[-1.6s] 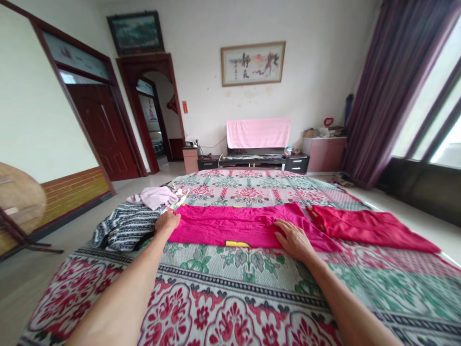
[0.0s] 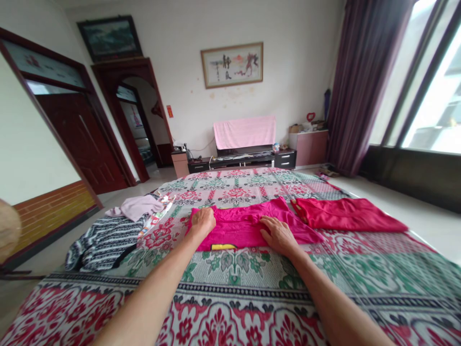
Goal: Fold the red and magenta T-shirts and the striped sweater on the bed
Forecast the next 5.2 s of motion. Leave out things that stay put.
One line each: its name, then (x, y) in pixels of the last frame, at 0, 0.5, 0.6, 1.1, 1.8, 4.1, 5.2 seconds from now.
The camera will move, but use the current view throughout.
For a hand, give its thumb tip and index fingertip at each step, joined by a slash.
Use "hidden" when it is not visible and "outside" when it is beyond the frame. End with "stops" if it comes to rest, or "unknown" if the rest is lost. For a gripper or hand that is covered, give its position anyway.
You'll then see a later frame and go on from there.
left hand: (210, 217)/(211, 218) (205, 210)/(205, 213) (200, 211)/(202, 212) (206, 223)/(200, 215) (203, 226)/(197, 215) unknown
right hand: (262, 229)/(258, 222) (262, 229)/(258, 222) (262, 229)/(258, 222) (263, 230)/(259, 222) (262, 229)/(259, 221) (254, 223)/(248, 220) (229, 220)/(224, 212)

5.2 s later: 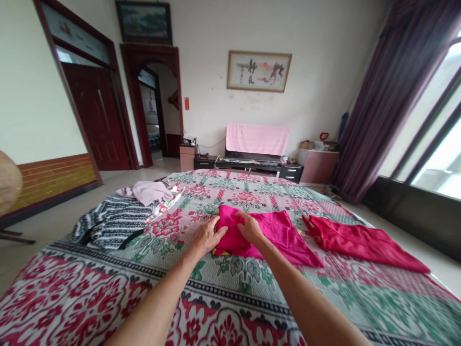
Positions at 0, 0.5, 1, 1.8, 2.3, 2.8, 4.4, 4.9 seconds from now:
magenta T-shirt: (261, 234) (263, 235) (264, 235) (264, 235) (264, 235) (250, 235) (272, 239) (265, 237)
left hand: (224, 227)/(221, 217) (233, 238)/(232, 227) (228, 257)/(232, 238) (227, 234)/(218, 243) (221, 237)/(219, 239) (209, 232)/(202, 238) (281, 241)/(275, 244) (253, 229)/(252, 224)
right hand: (240, 223)/(235, 214) (252, 228)/(247, 217) (252, 228)/(248, 218) (251, 231)/(248, 222) (251, 231)/(251, 224) (242, 228)/(238, 222) (270, 218)/(269, 218) (273, 231)/(270, 218)

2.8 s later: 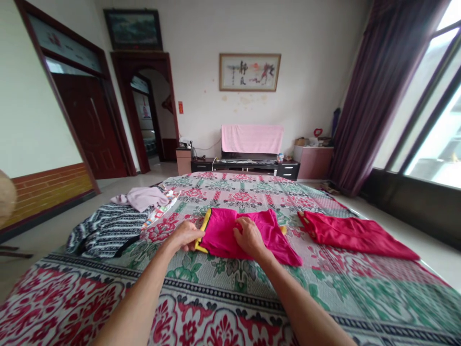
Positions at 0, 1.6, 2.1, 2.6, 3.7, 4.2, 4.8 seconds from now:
magenta T-shirt: (245, 235) (267, 237) (261, 236) (264, 236) (264, 238) (264, 237) (245, 238)
left hand: (204, 234)/(198, 241) (275, 238)/(269, 242) (248, 229)/(247, 224) (257, 242)/(255, 226) (251, 235)/(241, 235) (249, 237)/(242, 239) (224, 223)/(224, 222)
right hand: (237, 229)/(234, 223) (264, 217)/(263, 217) (268, 229)/(265, 216) (277, 233)/(272, 221) (276, 225)/(278, 223) (275, 233)/(277, 237) (257, 243)/(256, 245)

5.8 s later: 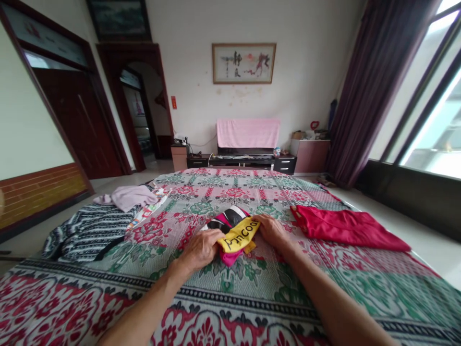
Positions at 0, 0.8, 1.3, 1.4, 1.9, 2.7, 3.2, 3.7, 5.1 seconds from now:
magenta T-shirt: (233, 235) (235, 248) (232, 248) (232, 249) (233, 247) (235, 249) (236, 247) (240, 248) (231, 251)
left hand: (216, 243)/(227, 239) (213, 241)/(217, 237) (215, 235)/(212, 233) (214, 237)/(211, 231) (204, 230)/(200, 237) (253, 221)/(249, 226) (246, 218)/(246, 225) (249, 232)/(251, 229) (221, 221)/(225, 223)
right hand: (261, 225)/(251, 220) (260, 218)/(265, 226) (260, 240)/(250, 227) (257, 237)/(248, 225) (257, 227)/(255, 226) (258, 227)/(260, 230) (260, 220)/(262, 225) (257, 213)/(256, 218) (240, 238)/(235, 241)

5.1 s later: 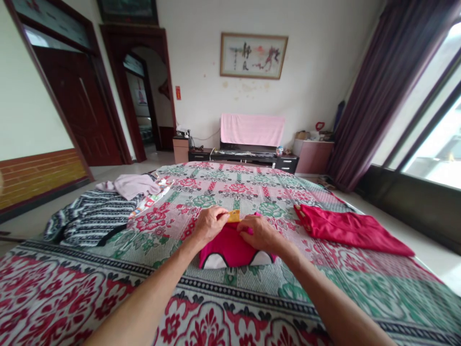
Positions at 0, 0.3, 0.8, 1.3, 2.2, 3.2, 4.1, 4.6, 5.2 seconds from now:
left hand: (226, 215)/(229, 217) (227, 225)/(233, 227) (221, 231)/(229, 230) (227, 225)/(229, 227) (221, 218)/(224, 218) (219, 215)/(224, 216) (225, 227)/(229, 226) (225, 228)/(234, 230) (220, 224)/(229, 228)
right hand: (245, 233)/(239, 235) (245, 230)/(236, 231) (246, 234)/(238, 233) (240, 228)/(234, 230) (241, 225)/(237, 233) (244, 216)/(241, 219) (249, 215)/(243, 214) (249, 216)/(243, 216) (239, 226)/(233, 231)

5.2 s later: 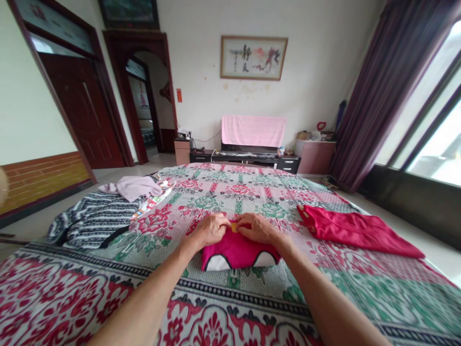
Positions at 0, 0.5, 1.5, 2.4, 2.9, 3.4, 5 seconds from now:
magenta T-shirt: (238, 247) (237, 245) (237, 242) (236, 242) (235, 239) (235, 237) (346, 215)
left hand: (222, 225)/(232, 229) (205, 213)/(208, 216) (206, 219)/(203, 228) (211, 232)/(206, 241) (211, 228)/(206, 234) (209, 225)/(206, 233) (325, 221)/(324, 203)

